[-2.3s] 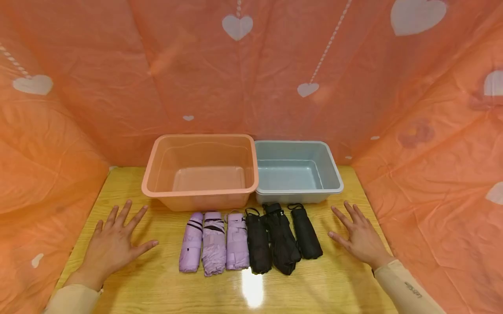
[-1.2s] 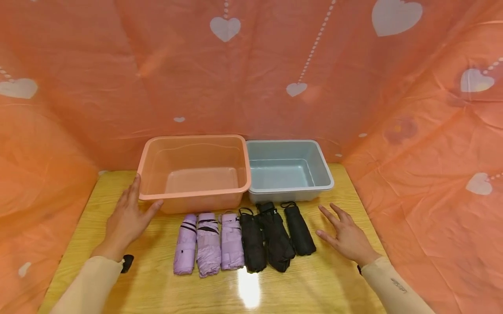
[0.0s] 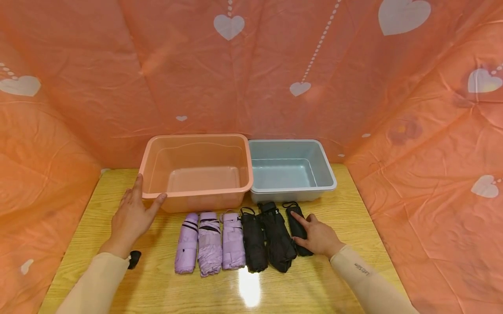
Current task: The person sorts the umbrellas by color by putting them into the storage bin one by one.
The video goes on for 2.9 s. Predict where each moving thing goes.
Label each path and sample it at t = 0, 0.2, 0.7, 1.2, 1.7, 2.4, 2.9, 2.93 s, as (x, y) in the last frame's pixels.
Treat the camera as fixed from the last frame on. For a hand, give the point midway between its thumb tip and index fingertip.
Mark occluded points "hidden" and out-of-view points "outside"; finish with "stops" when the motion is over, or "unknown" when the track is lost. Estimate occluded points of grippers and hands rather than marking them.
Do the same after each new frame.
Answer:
black folded umbrella: (298, 230) (298, 230) (300, 231) (304, 232) (319, 231) (329, 204) (312, 174) (310, 172)
right hand: (289, 226) (289, 225) (290, 227) (295, 226) (310, 225) (319, 196) (304, 165) (304, 165)

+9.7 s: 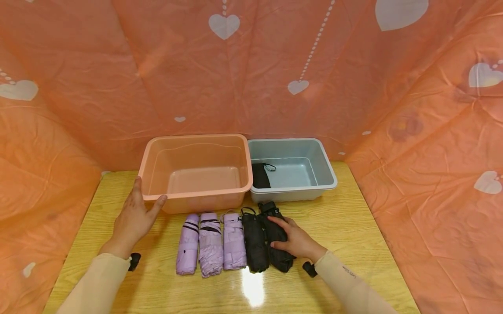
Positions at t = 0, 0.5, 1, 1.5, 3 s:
loosely folded black umbrella: (277, 236) (277, 236) (280, 236) (299, 238) (295, 160)
right hand: (267, 231) (268, 231) (273, 229) (291, 230) (288, 153)

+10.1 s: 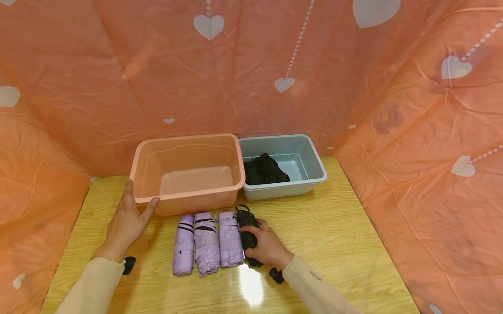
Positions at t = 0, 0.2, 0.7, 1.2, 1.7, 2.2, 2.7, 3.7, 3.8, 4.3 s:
black folded umbrella: (249, 238) (250, 238) (255, 236) (264, 237) (275, 234) (301, 199) (301, 161) (293, 158) (292, 159) (289, 163)
right hand: (240, 241) (242, 239) (248, 236) (261, 233) (274, 230) (299, 196) (298, 157) (287, 153) (286, 154) (282, 158)

